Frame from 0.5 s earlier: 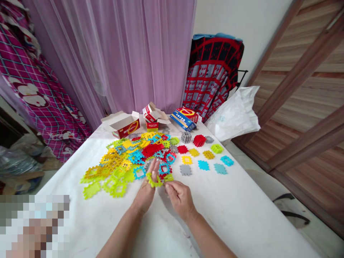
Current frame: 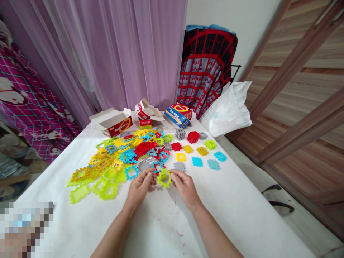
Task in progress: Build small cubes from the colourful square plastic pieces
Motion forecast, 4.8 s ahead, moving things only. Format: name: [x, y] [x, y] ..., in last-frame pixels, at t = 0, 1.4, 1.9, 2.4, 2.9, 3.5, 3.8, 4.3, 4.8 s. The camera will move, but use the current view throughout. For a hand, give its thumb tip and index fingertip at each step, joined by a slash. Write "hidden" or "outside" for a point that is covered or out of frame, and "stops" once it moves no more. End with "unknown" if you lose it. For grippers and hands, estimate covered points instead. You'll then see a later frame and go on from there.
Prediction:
lime green square plastic frame piece: [164, 178] [164, 175] [163, 177] [162, 173] [202, 149] [212, 141] stops
left hand: [154, 173]/[156, 171] [163, 179]/[159, 184] [160, 177]/[157, 181] [160, 176]/[156, 181] [153, 172]/[153, 177] [157, 174]/[155, 178] stops
right hand: [170, 174]/[167, 174] [169, 176]/[168, 175] [169, 178]/[169, 172] [163, 183]/[168, 170] [201, 155]/[206, 150] [213, 145]/[218, 142] stops

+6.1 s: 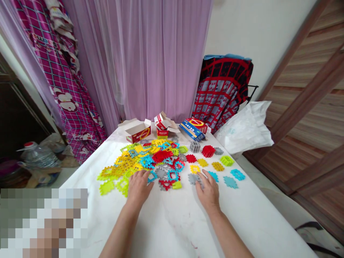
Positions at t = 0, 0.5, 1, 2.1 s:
blue square plastic frame piece: [151, 176] [166, 177] [176, 183] [175, 184]
left hand: [152, 181]/[153, 173] [166, 176]/[164, 173] [176, 185]/[173, 178] [172, 178]/[169, 179]
right hand: [198, 181]/[197, 173] [198, 180]/[194, 174] [181, 181]/[181, 180] [177, 192]/[179, 179]

